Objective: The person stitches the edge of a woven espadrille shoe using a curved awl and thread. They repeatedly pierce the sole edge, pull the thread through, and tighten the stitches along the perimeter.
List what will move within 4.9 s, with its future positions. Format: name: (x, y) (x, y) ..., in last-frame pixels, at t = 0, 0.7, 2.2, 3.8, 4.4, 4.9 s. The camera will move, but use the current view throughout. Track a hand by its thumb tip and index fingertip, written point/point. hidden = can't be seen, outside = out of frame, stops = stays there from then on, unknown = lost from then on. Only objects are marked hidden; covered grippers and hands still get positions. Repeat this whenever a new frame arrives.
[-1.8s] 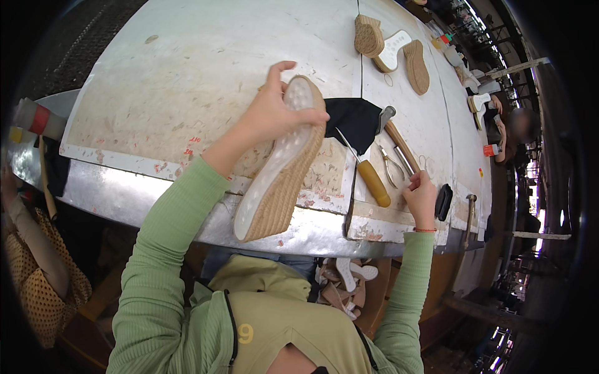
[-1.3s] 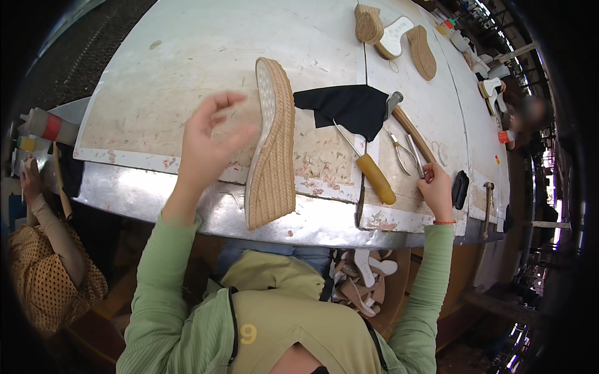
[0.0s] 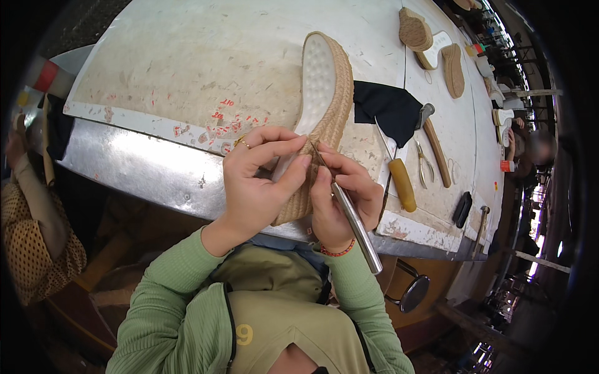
woven espadrille wedge sole: (318, 126) (319, 126) (321, 126) (318, 145) (325, 146) (328, 140)
steel-handled awl: (350, 213) (348, 213) (345, 215) (413, 194) (412, 188) (412, 181)
left hand: (303, 161)/(300, 140) (303, 161)/(301, 140) (300, 162)/(301, 139) (306, 134)/(332, 123) (321, 143)/(334, 134) (337, 131)/(337, 124)
right hand: (313, 172)/(336, 176) (312, 172)/(336, 178) (311, 175)/(335, 182) (373, 175)/(398, 173) (368, 168)/(395, 162) (370, 156)/(398, 154)

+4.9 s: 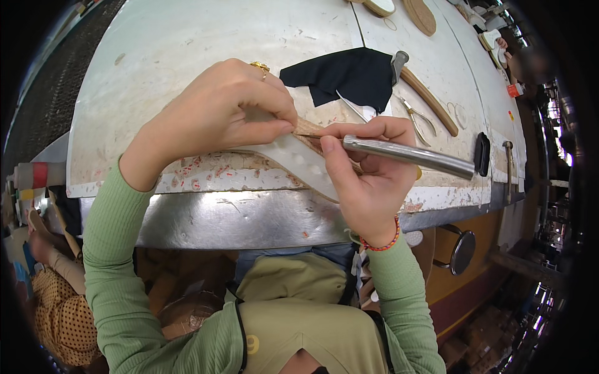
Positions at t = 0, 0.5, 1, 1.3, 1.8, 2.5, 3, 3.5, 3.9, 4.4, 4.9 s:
woven espadrille wedge sole: (279, 142) (273, 144) (272, 144) (272, 144) (272, 145) (273, 135) (268, 138) (266, 138) (270, 145) (275, 154) (280, 151)
steel-handled awl: (388, 151) (383, 127) (384, 124) (388, 151) (385, 153) (378, 135) (383, 161) (382, 169) (380, 169) (374, 191) (375, 176)
left hand: (283, 129)/(281, 122) (285, 126)/(286, 120) (285, 119)/(289, 114) (285, 120)/(287, 116) (282, 124)/(285, 120) (280, 136)/(283, 127) (275, 142)/(282, 133) (275, 143)/(282, 135) (270, 156)/(282, 141) (263, 168)/(275, 152) (263, 165)/(273, 154)
right hand: (325, 142)/(358, 127) (333, 131)/(362, 115) (340, 128)/(368, 112) (335, 144)/(375, 130) (334, 149)/(373, 133) (332, 141)/(360, 127) (332, 158)/(366, 143) (329, 167)/(365, 153) (326, 172)/(355, 159) (318, 182)/(346, 174) (319, 176)/(350, 161)

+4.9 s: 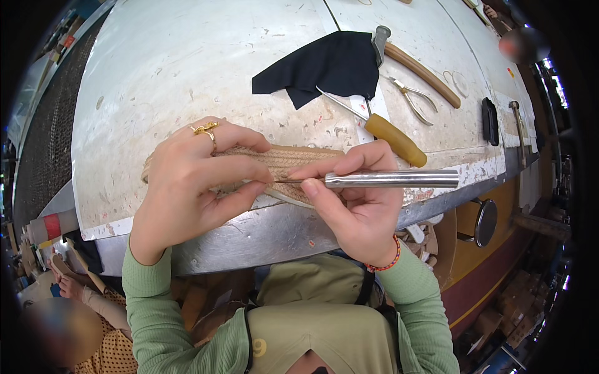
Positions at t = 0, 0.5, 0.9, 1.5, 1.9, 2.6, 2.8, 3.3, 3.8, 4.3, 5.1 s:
woven espadrille wedge sole: (262, 170) (259, 171) (263, 166) (263, 165) (256, 174) stops
steel-handled awl: (370, 179) (361, 157) (357, 140) (360, 150) (369, 204) (369, 188) (364, 235) (349, 254) (361, 230) (366, 201) (366, 194)
right hand: (309, 188)/(339, 168) (306, 177)/(328, 151) (302, 171)/(328, 137) (303, 176)/(331, 145) (303, 198)/(337, 183) (306, 195)/(339, 178) (298, 211)/(325, 211) (289, 214)/(316, 226) (303, 208)/(335, 205) (302, 196)/(330, 183) (304, 199)/(333, 179)

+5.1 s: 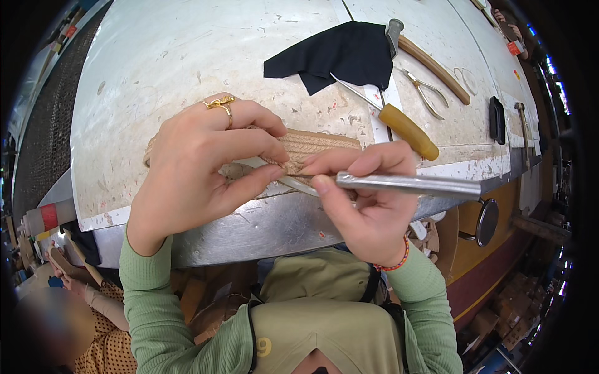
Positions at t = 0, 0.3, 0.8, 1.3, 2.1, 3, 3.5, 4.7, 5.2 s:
woven espadrille wedge sole: (265, 160) (268, 158) (274, 152) (274, 150) (273, 153) (276, 153) (273, 153) (267, 160) (260, 160)
steel-handled awl: (385, 182) (389, 169) (386, 165) (381, 169) (381, 142) (381, 142) (372, 151) (380, 148) (383, 217)
right hand: (319, 186)/(352, 166) (326, 175)/(355, 156) (321, 179)/(356, 155) (316, 178)/(339, 156) (323, 160)/(352, 135) (320, 162)/(349, 134) (310, 170)/(337, 142) (321, 166)/(355, 139) (318, 194)/(357, 193)

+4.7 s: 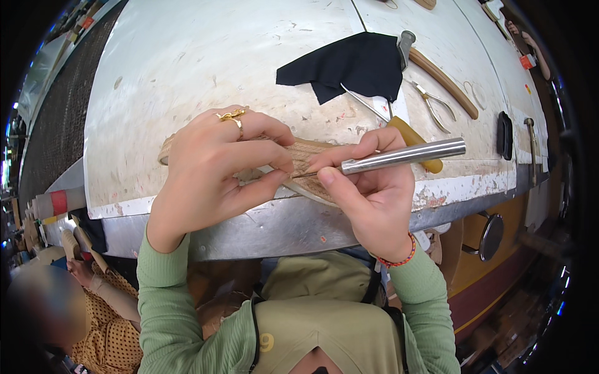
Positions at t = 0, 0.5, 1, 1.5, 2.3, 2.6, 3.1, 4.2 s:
steel-handled awl: (382, 160) (380, 226) (369, 245) (387, 178) (392, 193) (385, 198) (386, 199) (379, 214)
right hand: (325, 174)/(359, 150) (321, 200)/(356, 202) (307, 207)/(340, 218) (329, 181)/(363, 164) (332, 190)/(371, 175) (322, 195)/(357, 181) (324, 194)/(358, 181) (316, 200)/(351, 189)

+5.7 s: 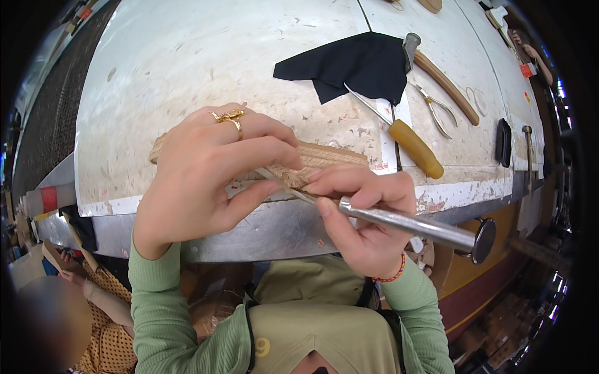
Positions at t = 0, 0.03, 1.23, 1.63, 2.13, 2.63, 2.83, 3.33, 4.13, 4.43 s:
woven espadrille wedge sole: (272, 168) (273, 167) (270, 164) (266, 162) (269, 163) (270, 161) (271, 161) (276, 159) (282, 161) (283, 160)
steel-handled awl: (384, 218) (383, 222) (382, 225) (372, 245) (386, 216) (377, 233) (379, 230) (382, 230) (383, 222) (388, 199)
right hand: (318, 206)/(357, 193) (317, 207)/(354, 197) (320, 206)/(354, 202) (310, 211)/(338, 217) (323, 204)/(357, 200) (310, 207)/(334, 208) (312, 208)/(338, 209) (319, 211)/(345, 206) (315, 205)/(339, 196) (321, 195)/(342, 182)

